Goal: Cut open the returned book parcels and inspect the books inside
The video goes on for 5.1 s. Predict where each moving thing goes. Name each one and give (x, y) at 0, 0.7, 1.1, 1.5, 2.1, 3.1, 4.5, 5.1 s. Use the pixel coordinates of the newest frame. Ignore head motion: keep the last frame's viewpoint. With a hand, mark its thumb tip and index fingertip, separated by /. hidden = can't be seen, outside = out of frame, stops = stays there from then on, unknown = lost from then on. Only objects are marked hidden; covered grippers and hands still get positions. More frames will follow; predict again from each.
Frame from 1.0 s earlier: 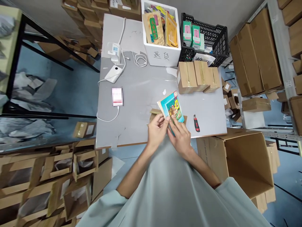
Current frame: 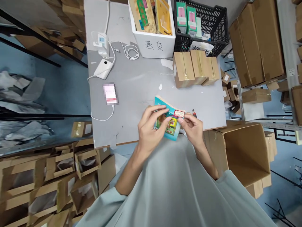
turquoise children's book: (169, 119) (177, 115) (177, 118) (177, 119) (175, 117) (175, 118) (174, 112) (176, 114)
left hand: (170, 117)/(168, 110) (179, 120)/(177, 115) (177, 121)/(176, 116) (178, 123)/(175, 117) (179, 125)/(174, 123) (178, 125)/(174, 123) (176, 117)/(173, 119) (174, 117)/(172, 116)
right hand: (178, 119)/(176, 118) (180, 122)/(176, 121) (179, 124)/(175, 122) (179, 125)/(175, 123) (177, 127)/(171, 123) (177, 128)/(171, 122) (175, 121)/(172, 114) (176, 121)/(174, 114)

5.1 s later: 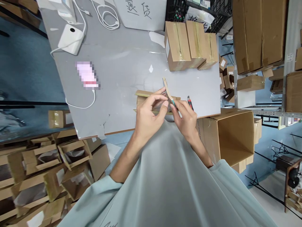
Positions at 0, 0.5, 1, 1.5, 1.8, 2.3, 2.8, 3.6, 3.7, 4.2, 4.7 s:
turquoise children's book: (170, 98) (166, 100) (160, 94) (167, 97) (166, 95) (164, 110) (163, 99) (161, 95) (160, 93) (153, 82) (176, 59)
left hand: (169, 101)/(166, 100) (154, 103)/(151, 104) (163, 110)/(161, 110) (151, 103)/(149, 98) (154, 104)/(150, 99) (147, 104)/(147, 106) (144, 100)/(148, 97) (132, 89)/(139, 88) (132, 88)/(139, 87) (134, 80)/(135, 73) (172, 51)/(169, 39)
right hand: (171, 107)/(167, 99) (183, 94)/(185, 89) (169, 101)/(164, 99) (178, 102)/(173, 100) (175, 100)/(171, 98) (175, 103)/(172, 101) (179, 96)/(174, 95) (176, 94)/(172, 91) (177, 91)/(171, 89) (165, 78)/(163, 70) (197, 53)/(193, 49)

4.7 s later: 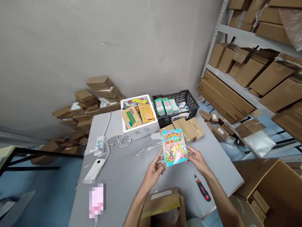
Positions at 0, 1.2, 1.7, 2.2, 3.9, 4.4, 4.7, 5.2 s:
turquoise children's book: (175, 147) (185, 107) stops
opened small cardboard box: (163, 209) (168, 212) outside hidden hidden hidden hidden hidden
left hand: (166, 163)/(163, 149) (143, 212)/(146, 221) outside unknown
right hand: (185, 155)/(182, 146) (186, 201)/(185, 198) outside/(183, 223) unknown

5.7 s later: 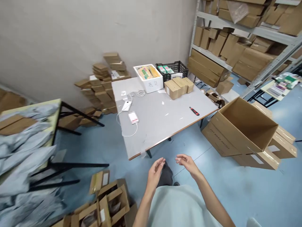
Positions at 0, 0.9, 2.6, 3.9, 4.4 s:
taped cardboard parcel with white label: (188, 84) (188, 84) hidden (168, 113) (173, 112)
left hand: (163, 162)/(163, 158) (174, 99)/(172, 97) (175, 94)/(175, 92) (164, 124)/(160, 119) (167, 121)/(163, 119)
right hand: (177, 158)/(175, 157) (192, 101)/(193, 104) unknown

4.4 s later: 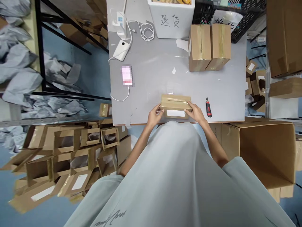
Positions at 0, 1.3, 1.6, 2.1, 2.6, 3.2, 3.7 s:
taped cardboard parcel with white label: (176, 106) (175, 104) (172, 104) (174, 100) stops
left hand: (163, 111)/(161, 104) (159, 111)/(163, 112) (154, 105)/(160, 105) (160, 105)/(161, 103) unknown
right hand: (184, 110)/(186, 101) (186, 114)/(186, 108) (189, 106)/(188, 102) (186, 104)/(188, 98) (185, 109)/(186, 99) (188, 104)/(188, 101) (186, 109)/(186, 106)

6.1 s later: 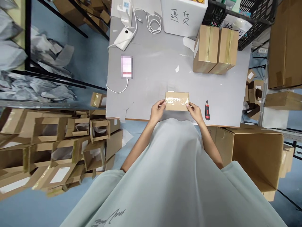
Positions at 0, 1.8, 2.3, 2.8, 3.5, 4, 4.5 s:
taped cardboard parcel with white label: (177, 102) (176, 105) (178, 100) (179, 103) (177, 98) (173, 105) (172, 105)
left hand: (167, 102)/(167, 101) (165, 94)/(168, 94) (168, 103)/(168, 99) (166, 102)/(167, 100) (160, 96)/(165, 97) (165, 107)/(165, 106) (169, 110)/(171, 106)

